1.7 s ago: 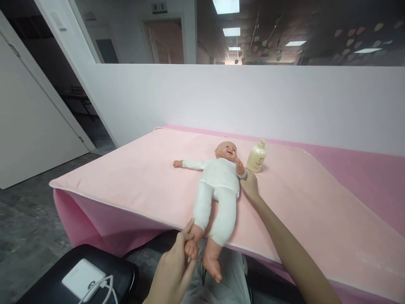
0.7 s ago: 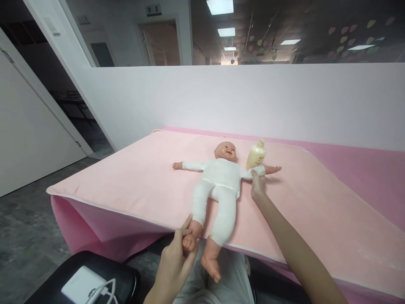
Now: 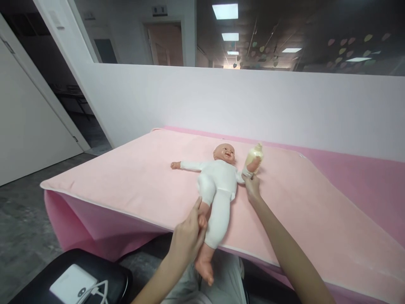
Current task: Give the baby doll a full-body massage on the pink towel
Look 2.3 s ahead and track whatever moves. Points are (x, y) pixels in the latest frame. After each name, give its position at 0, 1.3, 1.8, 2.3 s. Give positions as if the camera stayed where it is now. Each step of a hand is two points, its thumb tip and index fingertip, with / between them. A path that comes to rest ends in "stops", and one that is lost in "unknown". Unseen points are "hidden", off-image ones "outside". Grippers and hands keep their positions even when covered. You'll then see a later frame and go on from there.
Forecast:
left hand: (202, 222)/(201, 203) (186, 234)/(186, 209) (208, 171)/(203, 166) (188, 159)/(180, 155)
right hand: (243, 174)/(244, 172) (268, 176)/(270, 174) (204, 270)/(216, 256) (209, 256)/(213, 251)

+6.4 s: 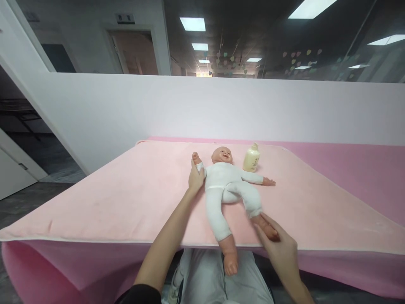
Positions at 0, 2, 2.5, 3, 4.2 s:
right hand: (257, 226)/(258, 215) (248, 242)/(244, 229) (237, 187)/(239, 180) (237, 195)/(236, 188) (265, 222)/(258, 219)

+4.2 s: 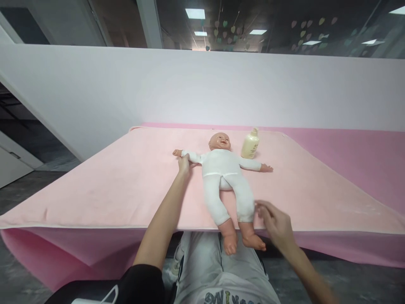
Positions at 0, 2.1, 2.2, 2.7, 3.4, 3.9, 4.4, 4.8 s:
left hand: (190, 154)/(186, 151) (170, 152)/(175, 154) (171, 152)/(176, 154) (164, 156)/(174, 153) (172, 152)/(177, 154) (165, 153)/(174, 156) unknown
right hand: (260, 206)/(253, 203) (263, 151)/(263, 154) (263, 152)/(263, 154) (274, 153)/(265, 155) (265, 153)/(262, 154) (267, 152)/(264, 154) (269, 153)/(263, 154) (261, 153)/(265, 157)

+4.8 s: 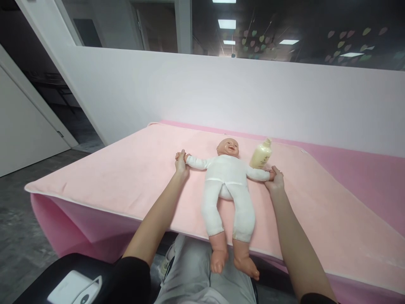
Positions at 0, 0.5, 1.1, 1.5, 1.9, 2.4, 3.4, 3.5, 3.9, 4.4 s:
left hand: (183, 151)/(184, 154) (183, 150)/(185, 155) (174, 151)/(182, 154) (170, 154)/(180, 155) (173, 152)/(181, 155) (176, 151)/(181, 154) (177, 149)/(183, 154) (179, 150)/(183, 154) (178, 149)/(184, 155) (185, 149)/(186, 155)
right hand: (273, 167)/(276, 172) (270, 167)/(276, 172) (274, 168)/(274, 169) (284, 169)/(275, 168) (289, 171)/(276, 168) (279, 169)/(274, 167) (273, 167)/(274, 170) (274, 167)/(273, 169) (270, 166)/(274, 171) (269, 166)/(273, 171)

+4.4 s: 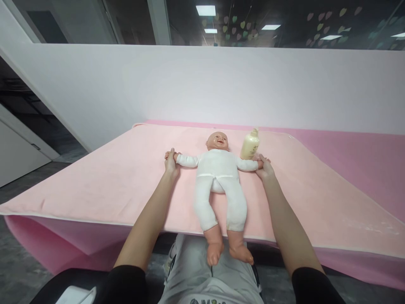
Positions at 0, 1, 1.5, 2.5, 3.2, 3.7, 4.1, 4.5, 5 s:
left hand: (173, 147)/(174, 154) (159, 149)/(173, 154) (165, 148)/(174, 153) (181, 150)/(178, 148) (174, 151)/(172, 148) (174, 152)/(173, 149) unknown
right hand: (259, 155)/(263, 159) (277, 158)/(264, 155) (272, 157)/(264, 155) (256, 154)/(254, 155) (260, 158)/(262, 158) stops

